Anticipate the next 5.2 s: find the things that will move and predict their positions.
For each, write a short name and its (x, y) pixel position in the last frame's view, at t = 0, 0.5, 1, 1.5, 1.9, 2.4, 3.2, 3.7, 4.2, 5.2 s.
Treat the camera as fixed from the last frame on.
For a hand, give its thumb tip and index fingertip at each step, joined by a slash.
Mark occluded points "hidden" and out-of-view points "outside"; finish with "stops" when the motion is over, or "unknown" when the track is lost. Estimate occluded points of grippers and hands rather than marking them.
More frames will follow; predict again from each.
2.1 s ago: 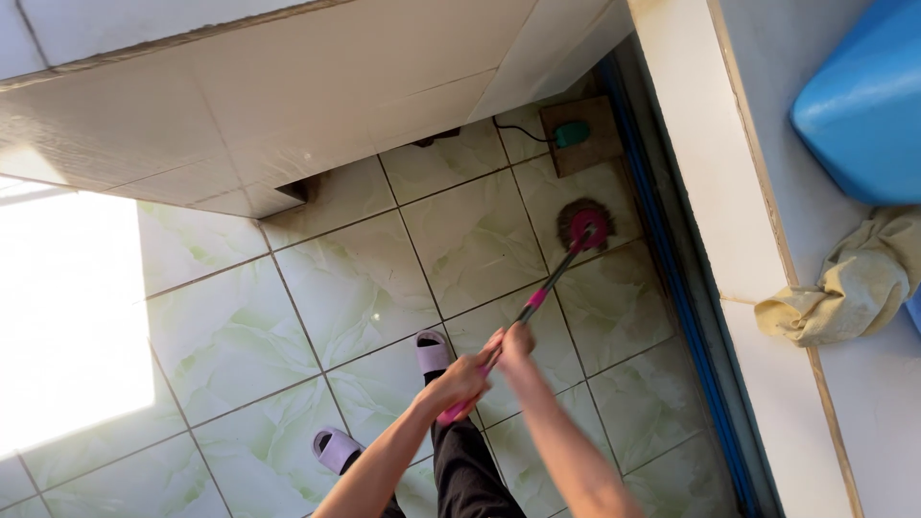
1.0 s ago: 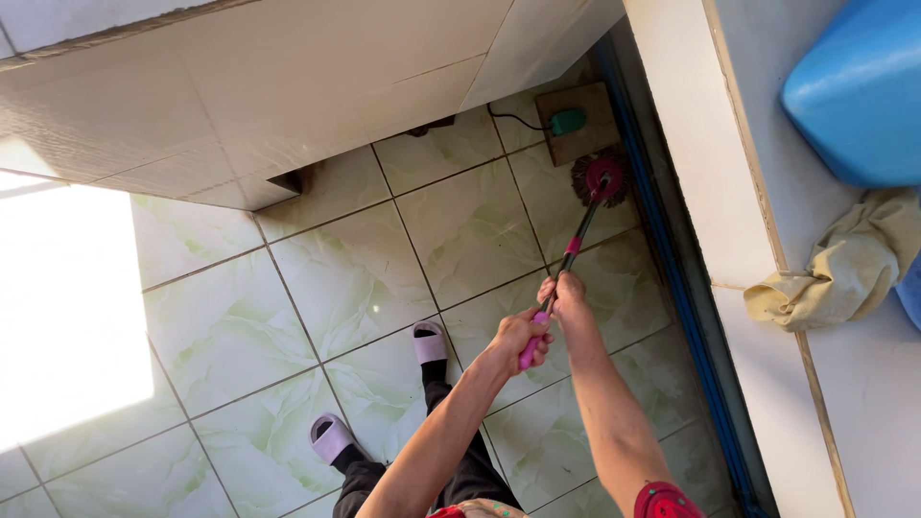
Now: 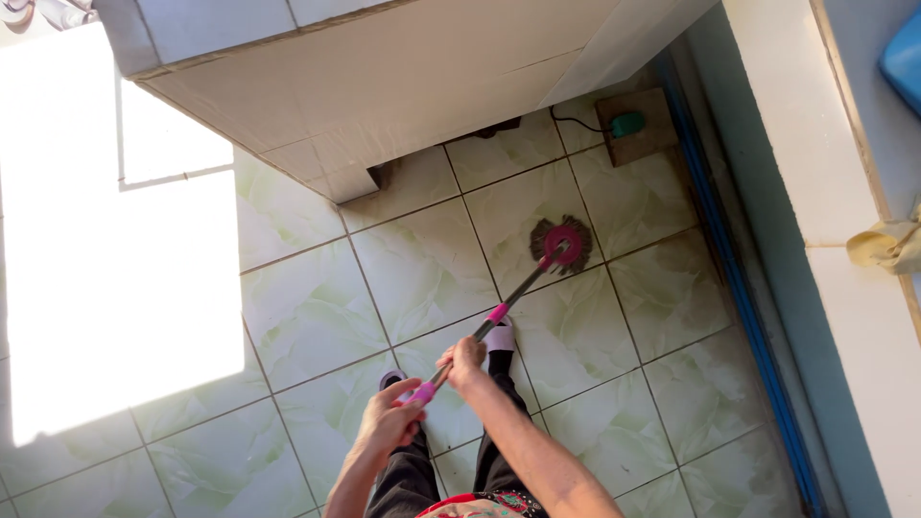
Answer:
pink spin mop with metal handle: (547, 260) (604, 172) (525, 192) (506, 207) (448, 407) (445, 425) outside (347, 508) outside outside
left hand: (423, 398)/(421, 379) (537, 310)/(541, 314) (526, 408)/(522, 392) (521, 397)/(524, 386) outside outside outside outside outside outside
right hand: (467, 336)/(464, 343) (543, 261)/(543, 268) (514, 310)/(513, 324) (503, 307)/(505, 320) outside (477, 484)/(481, 498) outside outside outside outside

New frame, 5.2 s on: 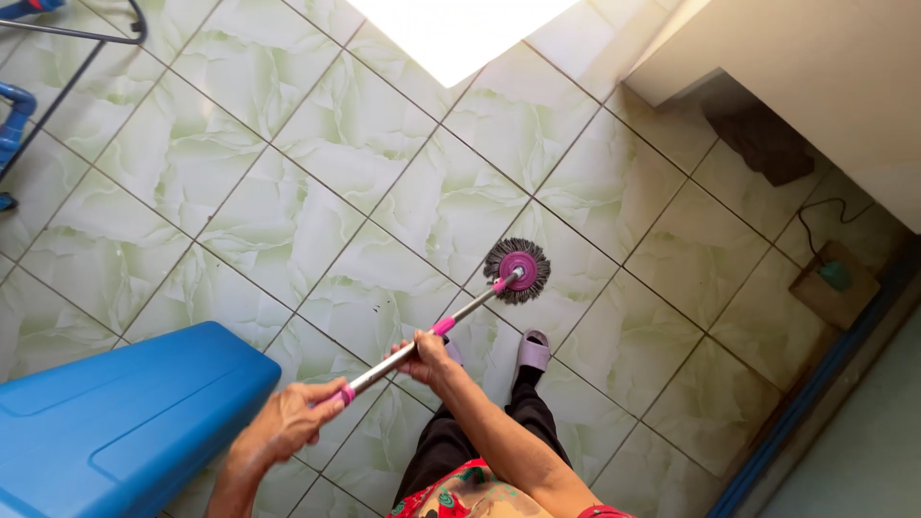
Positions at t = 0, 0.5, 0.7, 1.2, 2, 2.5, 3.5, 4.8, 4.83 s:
pink spin mop with metal handle: (499, 285) (643, 283) (627, 279) (680, 247) (722, 196) (756, 311) (631, 232) (701, 484) (706, 481)
left hand: (342, 398)/(343, 382) (532, 342)/(532, 332) (498, 319)/(498, 311) (567, 241)/(551, 237) (624, 62)/(611, 75) (672, 214)/(659, 213) (703, 83)/(687, 97) (695, 385)/(690, 393) (701, 375)/(697, 384)
right hand: (415, 332)/(413, 334) (554, 313)/(547, 317) (509, 303)/(505, 306) (534, 255)/(531, 257) (583, 130)/(576, 121) (624, 254)/(618, 251) (589, 151)/(592, 152) (639, 384)/(642, 374) (643, 376)/(646, 367)

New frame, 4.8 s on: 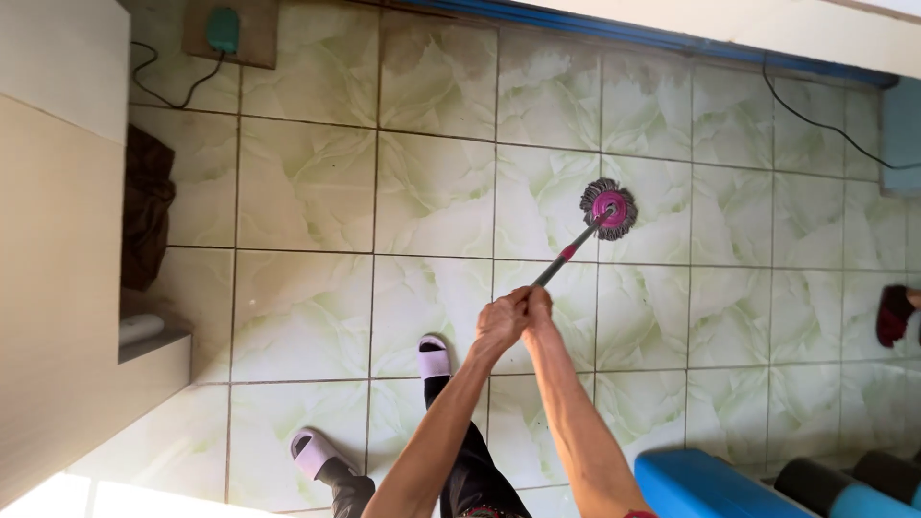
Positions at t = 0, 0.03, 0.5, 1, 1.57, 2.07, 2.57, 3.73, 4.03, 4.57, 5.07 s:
pink spin mop with metal handle: (597, 223) (591, 220) (393, 138) (378, 101) (558, 144) (374, 70) (327, 188) (372, 266) (521, 249) (490, 408) (402, 481)
left hand: (523, 305)/(526, 290) (511, 306)/(513, 289) (346, 324)/(335, 307) (414, 292)/(399, 274) (509, 256)/(505, 242) (379, 238)/(374, 223) (385, 418)/(378, 399) outside/(337, 486) (433, 432)/(436, 408) outside outside
right hand: (523, 290)/(515, 297) (513, 290)/(505, 296) (367, 281)/(359, 296) (409, 256)/(404, 259) (522, 234)/(518, 240) (389, 208)/(389, 208) (376, 365)/(382, 342) (347, 391)/(351, 399) (465, 325)/(469, 336) (406, 444)/(411, 455) (313, 489)/(311, 496)

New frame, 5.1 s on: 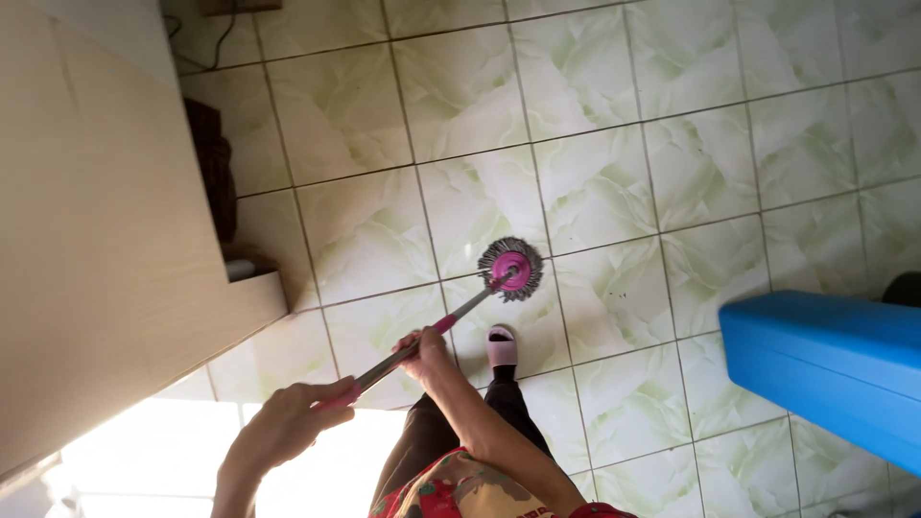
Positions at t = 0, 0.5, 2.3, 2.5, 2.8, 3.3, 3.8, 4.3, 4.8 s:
pink spin mop with metal handle: (495, 285) (634, 314) outside outside outside outside outside outside outside
left hand: (351, 411)/(354, 389) (539, 412)/(536, 390) unknown
right hand: (418, 329)/(418, 333) (561, 353)/(565, 357) outside outside outside outside outside outside outside

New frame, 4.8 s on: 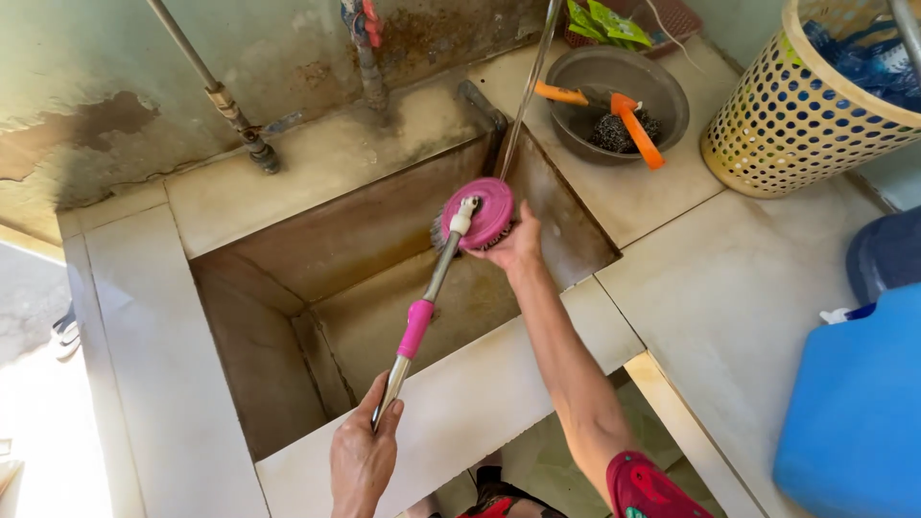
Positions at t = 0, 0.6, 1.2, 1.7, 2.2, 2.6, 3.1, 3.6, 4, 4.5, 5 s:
pink spin mop with metal handle: (416, 328) (421, 335) (426, 339) (425, 342) (399, 347) (414, 344) (376, 347) (375, 339) (387, 343) (384, 334) (395, 340)
left hand: (398, 403)/(381, 375) (415, 395)/(398, 384) (418, 398)/(418, 388) (418, 401)/(413, 389) (383, 414)/(362, 390) (402, 403)/(395, 390) (337, 411)/(328, 372) (339, 392)/(327, 369) (396, 333)/(392, 349) (397, 332)/(381, 322) (406, 322)/(406, 346)
right hand: (525, 203)/(489, 201) (509, 181)/(488, 178) (508, 177)/(491, 179) (514, 177)/(495, 182) (495, 183)/(483, 192) (502, 186)/(488, 179) (495, 183)/(487, 195) (514, 180)/(504, 195) (521, 187)/(516, 199) (474, 204)/(471, 217) (520, 197)/(518, 217)

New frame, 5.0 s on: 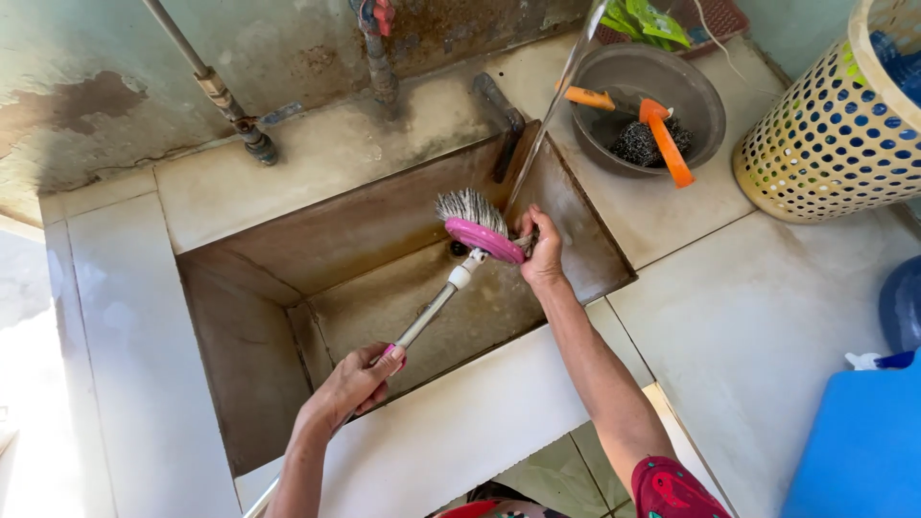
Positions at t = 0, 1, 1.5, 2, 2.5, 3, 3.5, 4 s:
pink spin mop with metal handle: (389, 358) (390, 347) (388, 347) (387, 348) (379, 369) (368, 357) (366, 347) (390, 336)
left hand: (400, 345)/(399, 367) (409, 350)/(390, 331) (391, 359)/(382, 329) (405, 352)/(387, 342) (397, 371)/(368, 351) (390, 368)/(363, 335) (388, 351)/(368, 319) (404, 328)/(393, 310)
right hand: (533, 207)/(529, 229) (508, 213)/(499, 216) (486, 209)/(485, 215) (516, 230)/(504, 218) (503, 218)/(485, 225) (514, 224)/(494, 207) (516, 211)/(498, 216) (509, 219)/(468, 222)

